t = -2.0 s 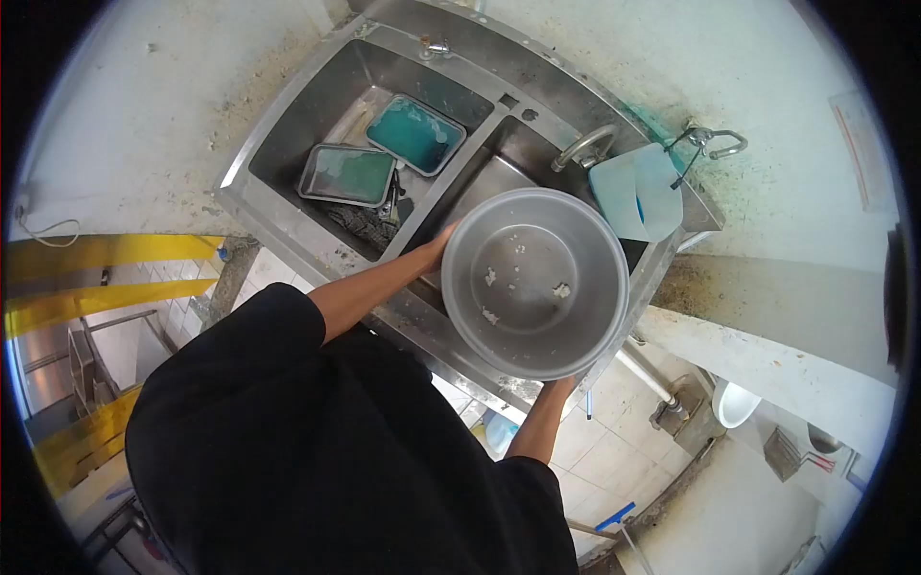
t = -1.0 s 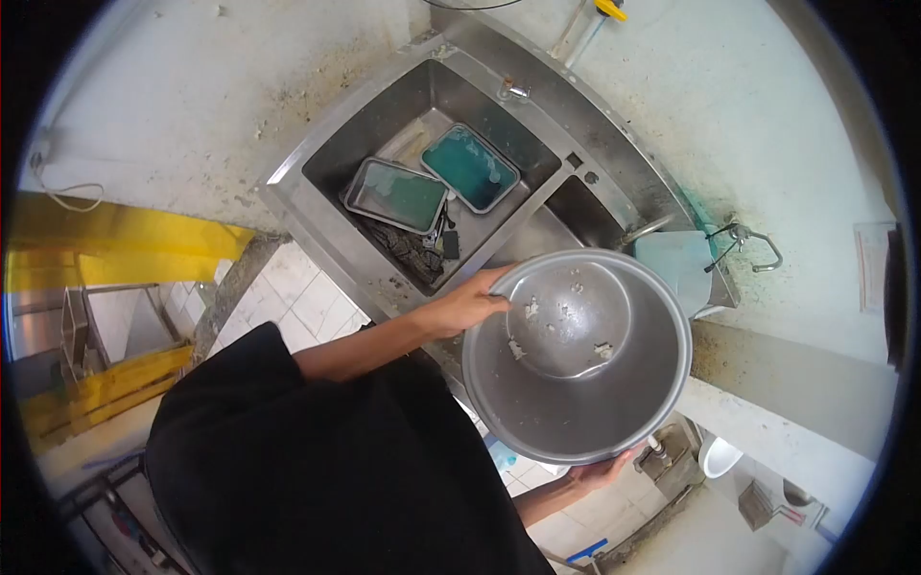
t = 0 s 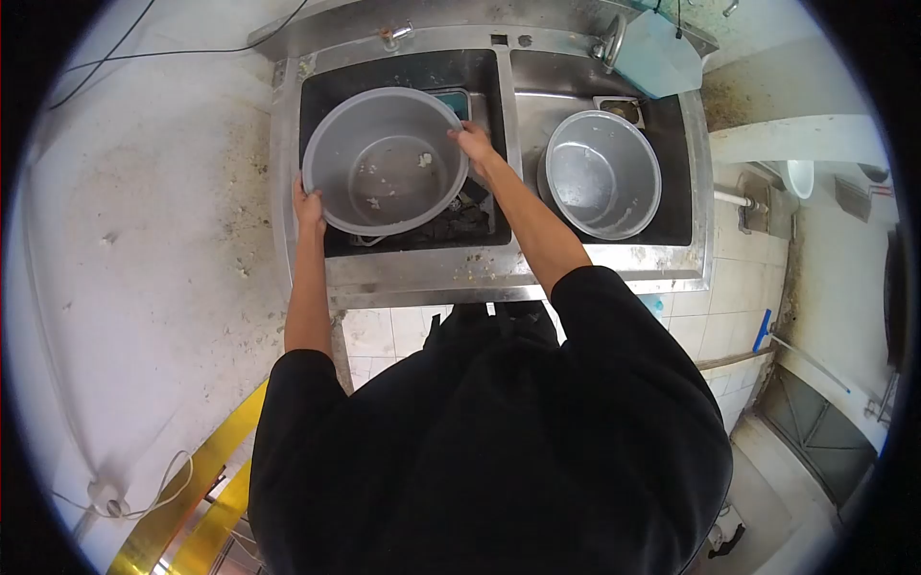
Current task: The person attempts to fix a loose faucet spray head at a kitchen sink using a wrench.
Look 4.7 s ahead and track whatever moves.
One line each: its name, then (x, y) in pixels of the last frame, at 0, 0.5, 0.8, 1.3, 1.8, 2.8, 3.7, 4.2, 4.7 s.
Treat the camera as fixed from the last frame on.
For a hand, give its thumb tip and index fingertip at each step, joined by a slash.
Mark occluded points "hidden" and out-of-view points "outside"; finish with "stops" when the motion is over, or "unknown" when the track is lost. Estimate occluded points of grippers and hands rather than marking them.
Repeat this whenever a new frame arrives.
grey metal pot with rice residue: (386, 162) (373, 183) stops
chrome faucet spout with flexible spray head: (455, 186) (455, 186) (455, 186) (455, 186) (455, 186) (456, 187) (476, 148) (509, 80) (493, 93)
pale green vegetable scrap: hidden hidden hidden hidden hidden hidden (472, 209) (483, 183) (490, 213)
left hand: (321, 192)/(304, 171) (320, 208)/(298, 197) (397, 202)/(386, 193) (478, 278)/(475, 272) (445, 349)/(443, 343) (443, 389)/(444, 387) (426, 383)/(427, 379) (397, 276)/(399, 270) (479, 231)/(473, 211)
right hand: (447, 131)/(451, 125) (538, 142)/(531, 133) (615, 64)/(608, 62) (577, 51)/(577, 53) (611, 134)/(624, 124) (453, 173)/(462, 169) (471, 146)/(476, 153) (517, 75)/(506, 87) (503, 85)/(474, 88)

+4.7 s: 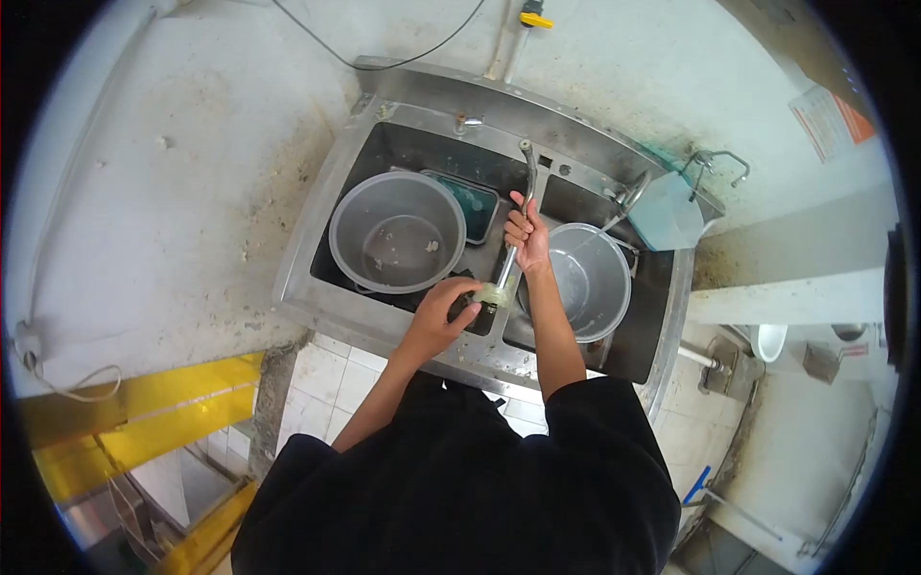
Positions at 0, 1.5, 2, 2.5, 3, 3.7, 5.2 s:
chrome faucet spout with flexible spray head: (527, 204) (505, 139) (515, 140) (510, 157) (497, 143) (488, 116) (471, 79)
left hand: (477, 306)/(478, 288) (450, 196)/(452, 194) (447, 186)/(461, 179) (468, 222)/(473, 229) (463, 202)/(467, 194) (456, 164)/(457, 144) (457, 117)/(458, 100)
right hand: (537, 200)/(514, 194) (509, 129)/(509, 129) (548, 127)/(530, 129) (547, 149)/(527, 133) (509, 133)/(501, 130) (538, 94)/(520, 102) (457, 91)/(467, 95)

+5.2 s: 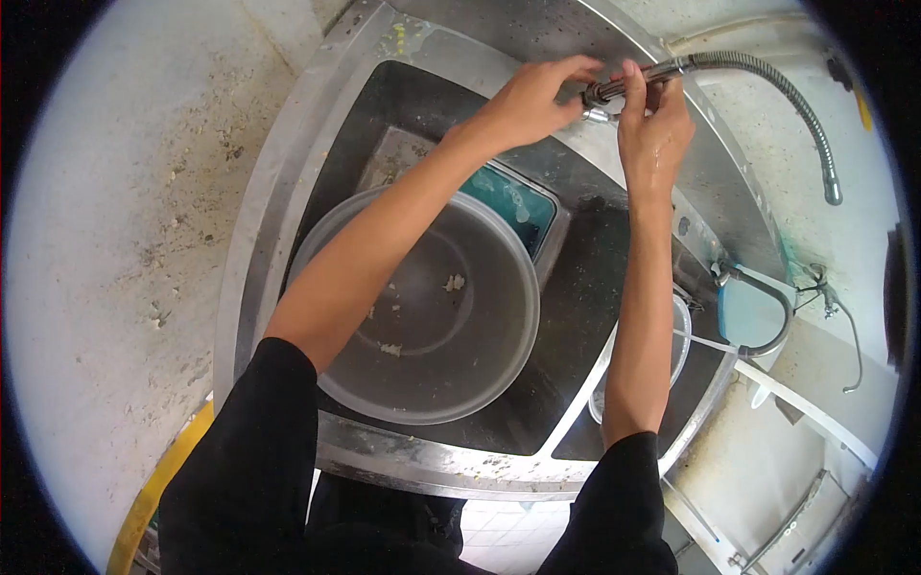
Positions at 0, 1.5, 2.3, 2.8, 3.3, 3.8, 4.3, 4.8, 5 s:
chrome faucet spout with flexible spray head: (684, 65) (748, 74) (659, 65) (702, 57) (717, 33) (704, 36) (708, 43) (700, 64) (685, 56)
left hand: (584, 104)/(597, 69) (678, 65)/(641, 89) (631, 94)/(632, 78) (624, 81)/(638, 72) (713, 18)/(709, 11) (691, 15)/outside (794, 105)/(795, 75) (811, 96)/(789, 63) (789, 64)/(755, 39)
right hand: (629, 66)/(636, 79) (769, 39)/(733, 24) outside/(685, 8) (706, 29)/(683, 34) (714, 21)/(687, 29) outside/(663, 39) (662, 49)/(634, 45) (643, 26)/(633, 81) (643, 23)/(624, 71)

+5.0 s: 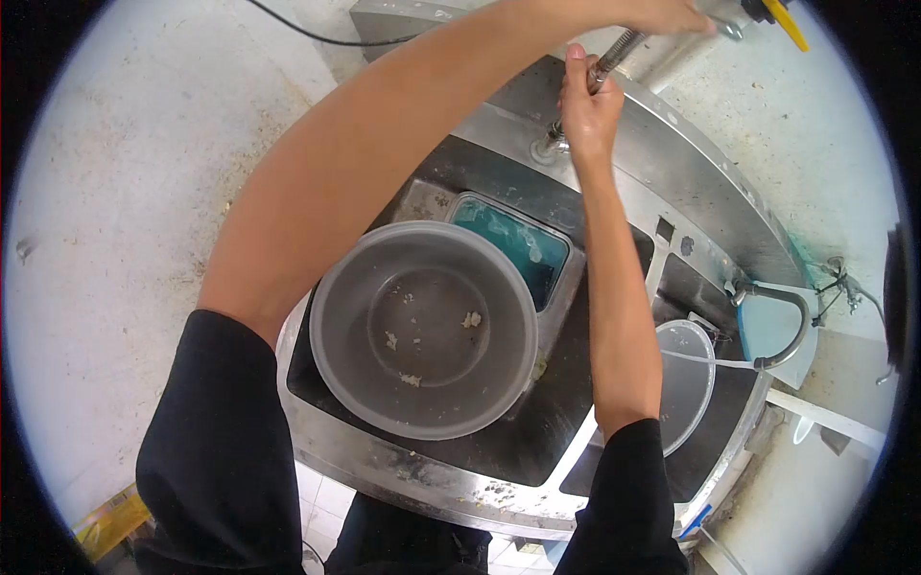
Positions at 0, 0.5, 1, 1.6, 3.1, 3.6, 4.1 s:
left hand: (696, 26)/(662, 19) outside outside (744, 102)/(705, 60) unknown
right hand: (569, 48)/(568, 95) (555, 49)/(587, 91) (584, 55)/(568, 83) (616, 56)/(577, 96) unknown

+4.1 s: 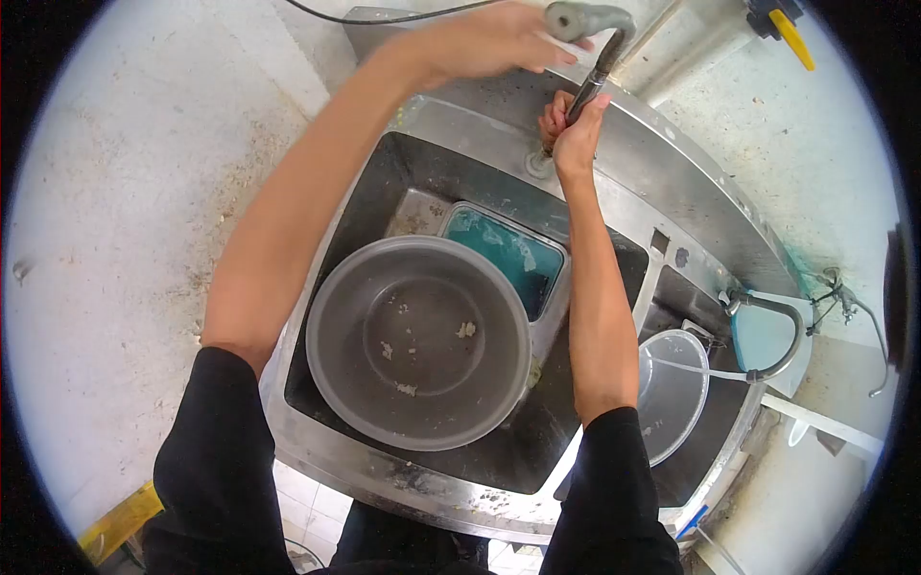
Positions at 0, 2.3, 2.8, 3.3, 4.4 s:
chrome faucet spout with flexible spray head: (597, 76) hidden hidden (593, 83) (572, 87)

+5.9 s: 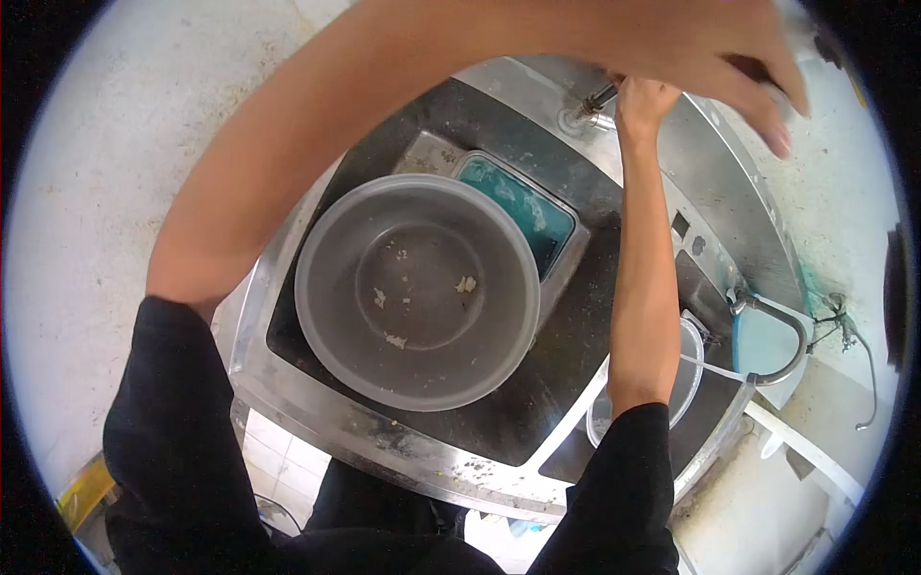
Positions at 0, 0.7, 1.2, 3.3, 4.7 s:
chrome faucet spout with flexible spray head: (633, 81) (661, 48) (655, 42) (677, 41) (643, 46)
right hand: (667, 39)/(631, 49) (680, 53)/(621, 60) (673, 49)/(615, 63) (677, 47)/(625, 65) (607, 36)/(612, 84)

